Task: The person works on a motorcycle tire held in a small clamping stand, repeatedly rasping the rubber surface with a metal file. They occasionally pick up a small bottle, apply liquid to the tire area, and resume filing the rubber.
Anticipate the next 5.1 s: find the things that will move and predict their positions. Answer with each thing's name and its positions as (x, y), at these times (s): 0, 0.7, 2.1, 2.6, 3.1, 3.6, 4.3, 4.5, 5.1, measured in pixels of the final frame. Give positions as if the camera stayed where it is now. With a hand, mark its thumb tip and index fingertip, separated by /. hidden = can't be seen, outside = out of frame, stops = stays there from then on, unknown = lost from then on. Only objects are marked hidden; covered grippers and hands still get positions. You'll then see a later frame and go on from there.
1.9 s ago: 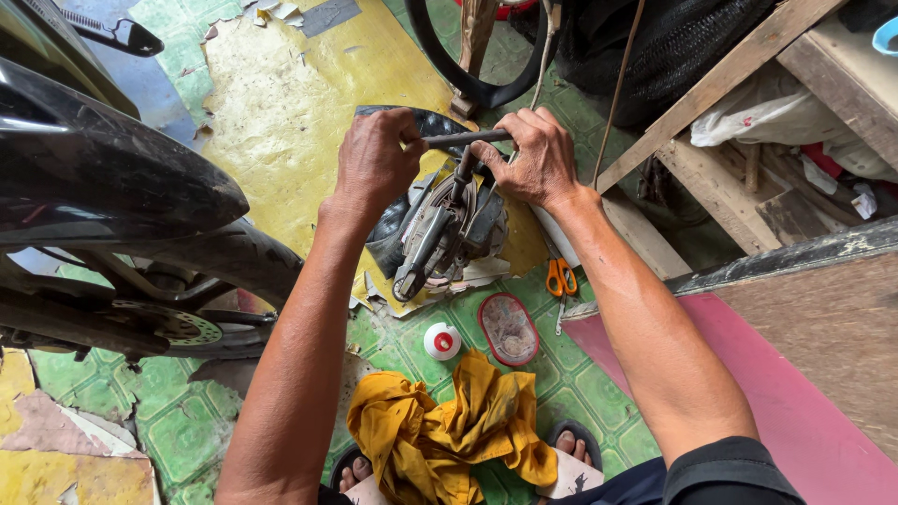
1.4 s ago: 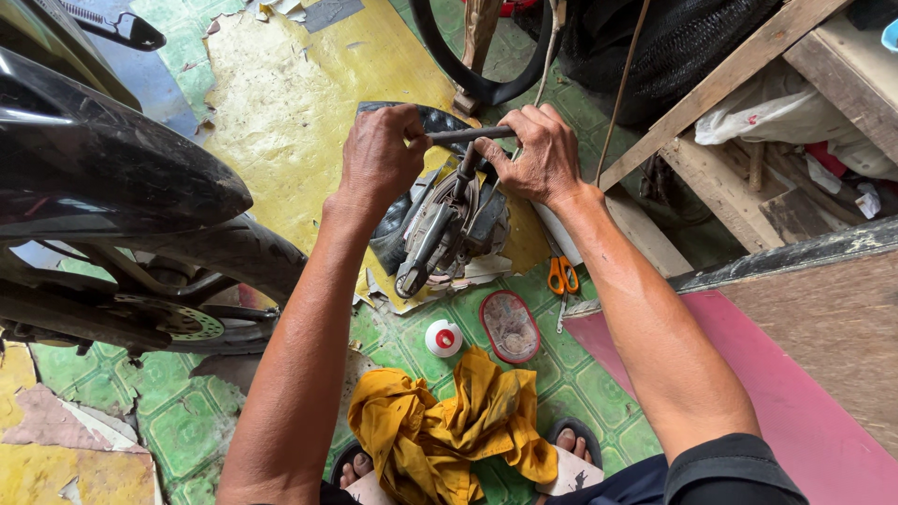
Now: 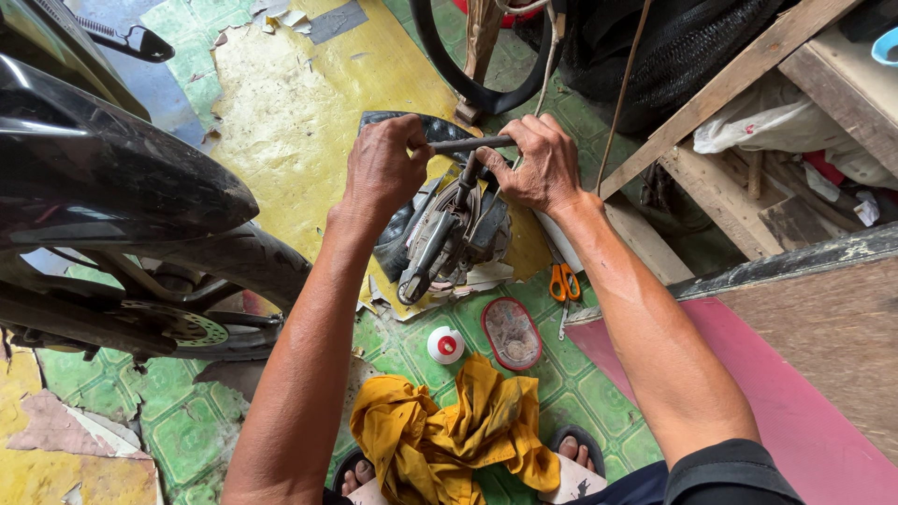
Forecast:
left hand: (428, 150)/(421, 149) (448, 148)/(439, 148) (443, 155)/(435, 154) (444, 156)/(438, 156) (446, 163)/(439, 163) (443, 162)/(437, 163) (440, 161)/(432, 163) stops
right hand: (479, 156)/(505, 143) (499, 153)/(524, 141) (495, 159)/(520, 147) (496, 162)/(524, 149) (498, 168)/(524, 153) (497, 167)/(525, 154) (495, 167)/(523, 150) (494, 164)/(524, 150) (490, 169)/(518, 157)

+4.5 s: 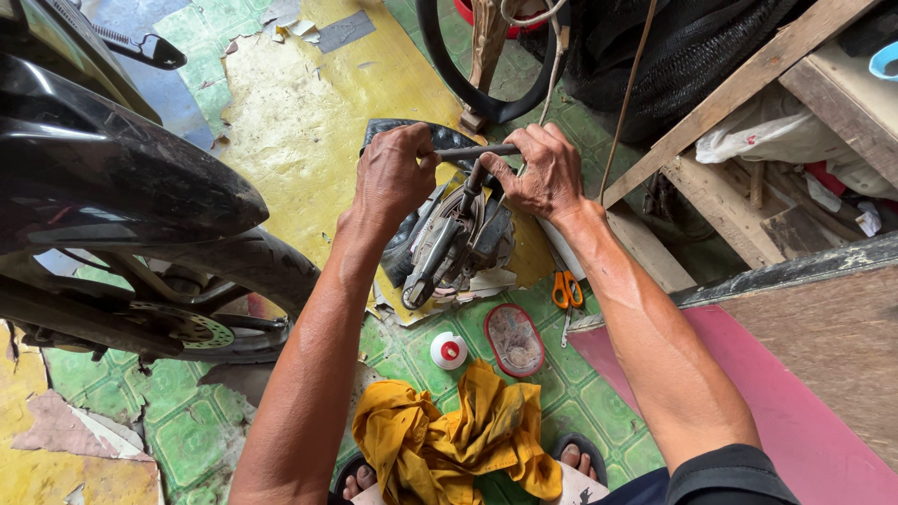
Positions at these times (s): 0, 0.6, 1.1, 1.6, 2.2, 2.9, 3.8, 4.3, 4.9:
left hand: (431, 158)/(424, 160) (428, 163)/(421, 165) (429, 167)/(421, 168) (425, 169)/(417, 173) (424, 174)/(416, 177) (418, 178)/(411, 180) (417, 183)/(408, 184) (416, 184)/(409, 187) (406, 188)/(397, 190)
right hand: (482, 161)/(510, 148) (478, 165)/(505, 154) (478, 168)/(505, 157) (475, 172)/(503, 162) (474, 176)/(501, 166) (470, 180)/(498, 170) (469, 183)/(497, 173) (467, 185)/(496, 174) (456, 190)/(485, 179)

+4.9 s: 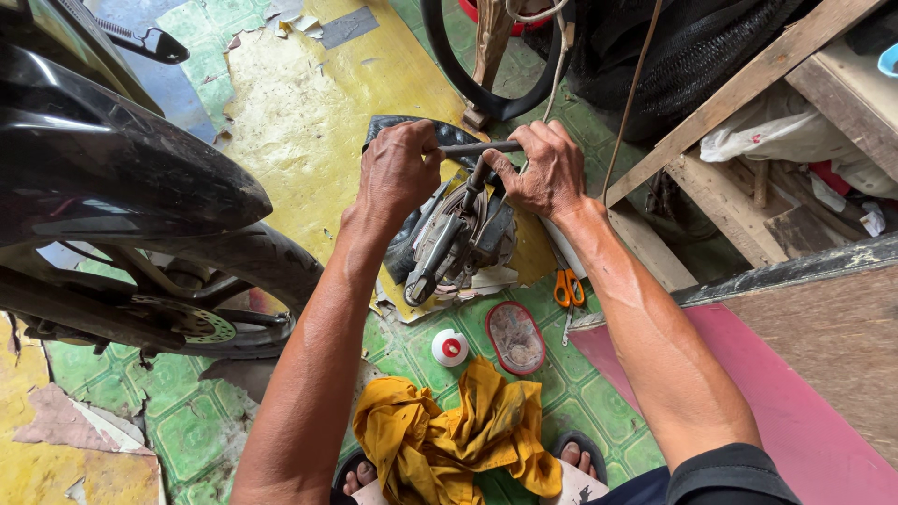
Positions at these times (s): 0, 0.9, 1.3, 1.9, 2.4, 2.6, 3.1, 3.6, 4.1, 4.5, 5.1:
left hand: (437, 154)/(428, 156) (429, 162)/(420, 163) (428, 163)/(419, 164) (428, 164)/(419, 168) (431, 166)/(420, 169) (435, 169)/(419, 169) (433, 172)/(416, 172) (430, 174)/(414, 174) (426, 177)/(410, 178) (422, 181)/(406, 181) (421, 183)/(405, 184)
right hand: (485, 156)/(513, 147) (479, 163)/(506, 153) (478, 164)/(507, 154) (478, 166)/(507, 156) (478, 168)/(508, 159) (478, 170)/(507, 160) (476, 173)/(504, 163) (474, 174)/(503, 163) (470, 178)/(500, 167) stops

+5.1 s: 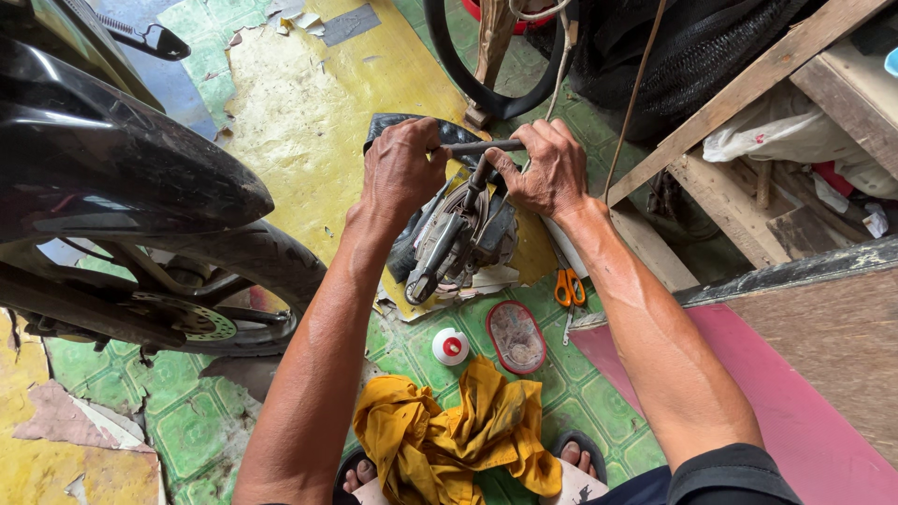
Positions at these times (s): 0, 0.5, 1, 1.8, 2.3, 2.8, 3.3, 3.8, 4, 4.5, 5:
left hand: (445, 154)/(430, 155) (442, 160)/(427, 160) (440, 161)/(424, 161) (446, 178)/(424, 178) (451, 175)/(431, 173) (585, 408)/(665, 310) outside/(737, 461) (548, 181)/(527, 151) (512, 187)/(496, 184) (482, 202)/(460, 199) (482, 197)/(459, 194)
right hand: (488, 155)/(517, 144) (487, 161)/(514, 150) (484, 162)/(513, 151) (484, 181)/(513, 168) (506, 164)/(520, 165) (513, 126)/(525, 128) (524, 165)/(536, 167) (540, 184)/(549, 179) (542, 188)/(549, 171) (528, 217)/(547, 178) (485, 406)/(458, 348)

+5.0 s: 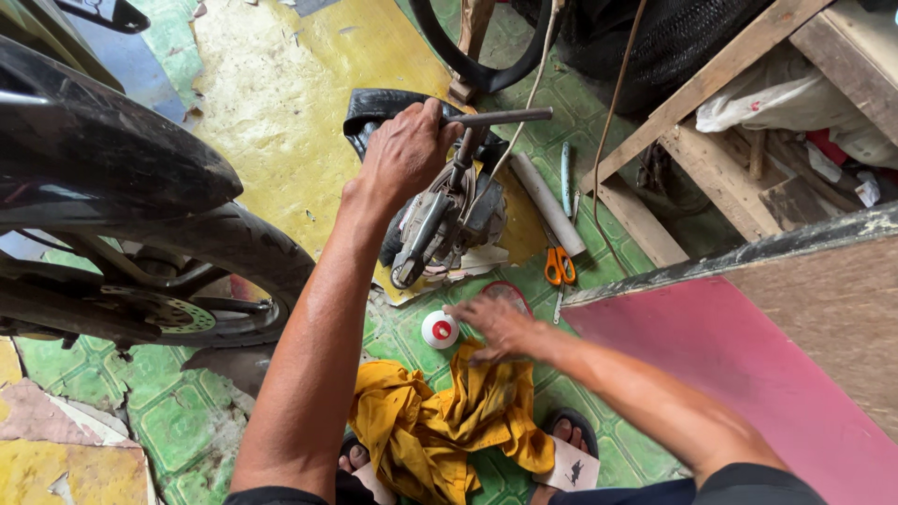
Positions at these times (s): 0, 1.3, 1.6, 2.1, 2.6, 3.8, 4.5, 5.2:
small white bottle with red cap: (439, 330) (509, 230) (496, 209) (490, 182) (490, 178) (484, 162) (489, 170) (493, 178)
left hand: (457, 125)/(433, 124) (419, 99)/(392, 101) (410, 79)/(379, 83) (396, 74)/(368, 77) (393, 70)/(365, 73) (391, 52)/(366, 57) (382, 60)/(359, 63) (355, 65)/(341, 65)
right hand: (470, 360)/(440, 302) (502, 254)/(525, 229) (503, 239)/(516, 203) (506, 210)/(513, 175) (505, 207)/(512, 166) (482, 193)/(522, 168) (460, 159)/(486, 134) (465, 188)/(513, 157)

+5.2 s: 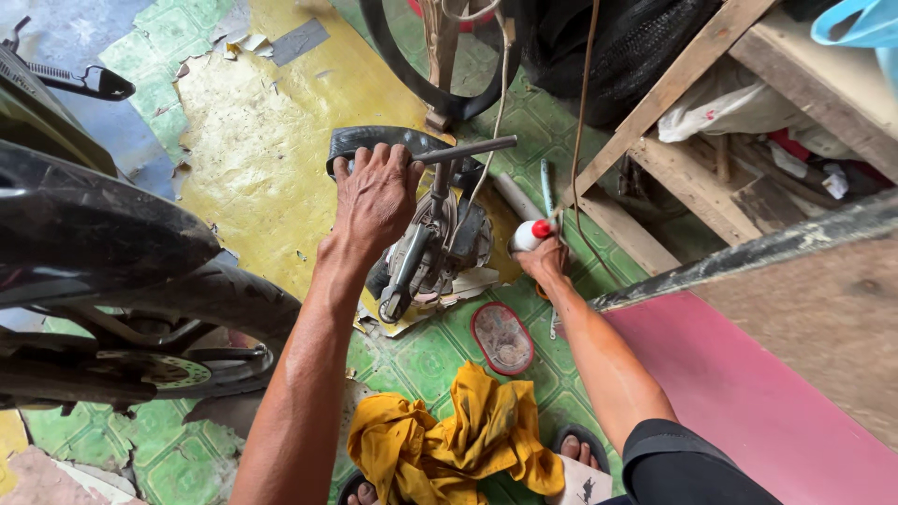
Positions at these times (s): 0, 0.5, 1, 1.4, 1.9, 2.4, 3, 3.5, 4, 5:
small white bottle with red cap: (529, 236) (519, 234) (509, 233) stops
left hand: (418, 168)/(403, 167) (394, 154)/(389, 152) (389, 152)/(381, 150) (379, 164)/(372, 160) (369, 164)/(361, 160) (368, 162)/(359, 158) stops
right hand: (503, 247)/(546, 215) (511, 135)/(511, 159) (442, 128)/(464, 141) (440, 121)/(453, 152) (425, 127)/(444, 147) (420, 125)/(439, 145) (420, 124)/(440, 145) (418, 123)/(437, 143) stops

